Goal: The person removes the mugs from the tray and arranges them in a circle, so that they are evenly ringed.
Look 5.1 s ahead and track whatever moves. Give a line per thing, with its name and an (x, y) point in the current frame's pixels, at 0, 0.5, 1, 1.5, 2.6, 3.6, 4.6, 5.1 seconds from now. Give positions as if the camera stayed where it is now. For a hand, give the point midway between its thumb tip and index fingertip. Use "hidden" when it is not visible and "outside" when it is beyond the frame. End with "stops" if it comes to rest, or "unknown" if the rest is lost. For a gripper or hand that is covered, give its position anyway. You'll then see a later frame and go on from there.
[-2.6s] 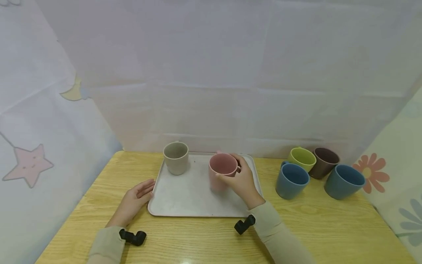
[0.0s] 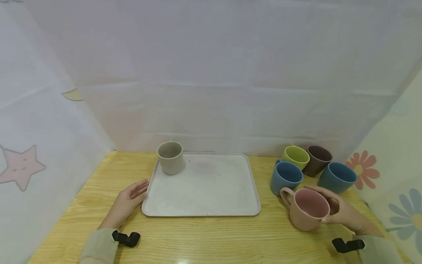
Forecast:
light gray mug: (171, 158) (171, 158) (171, 158) (171, 158) (171, 158) (171, 158) (174, 159) (188, 165)
right hand: (307, 201) (316, 196) (316, 197) (319, 185) (215, 167) (172, 154) (170, 154) (183, 158)

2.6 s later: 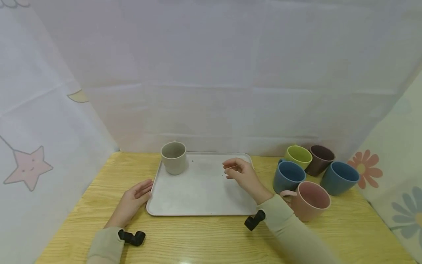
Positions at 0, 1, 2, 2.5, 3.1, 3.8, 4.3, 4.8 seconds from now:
light gray mug: (174, 158) (174, 158) (178, 160) (192, 165) (217, 172) (259, 174) (301, 174) (347, 178)
right hand: (218, 167) (176, 154) (173, 154) (187, 159) (213, 166) (258, 167) (301, 166) (351, 169)

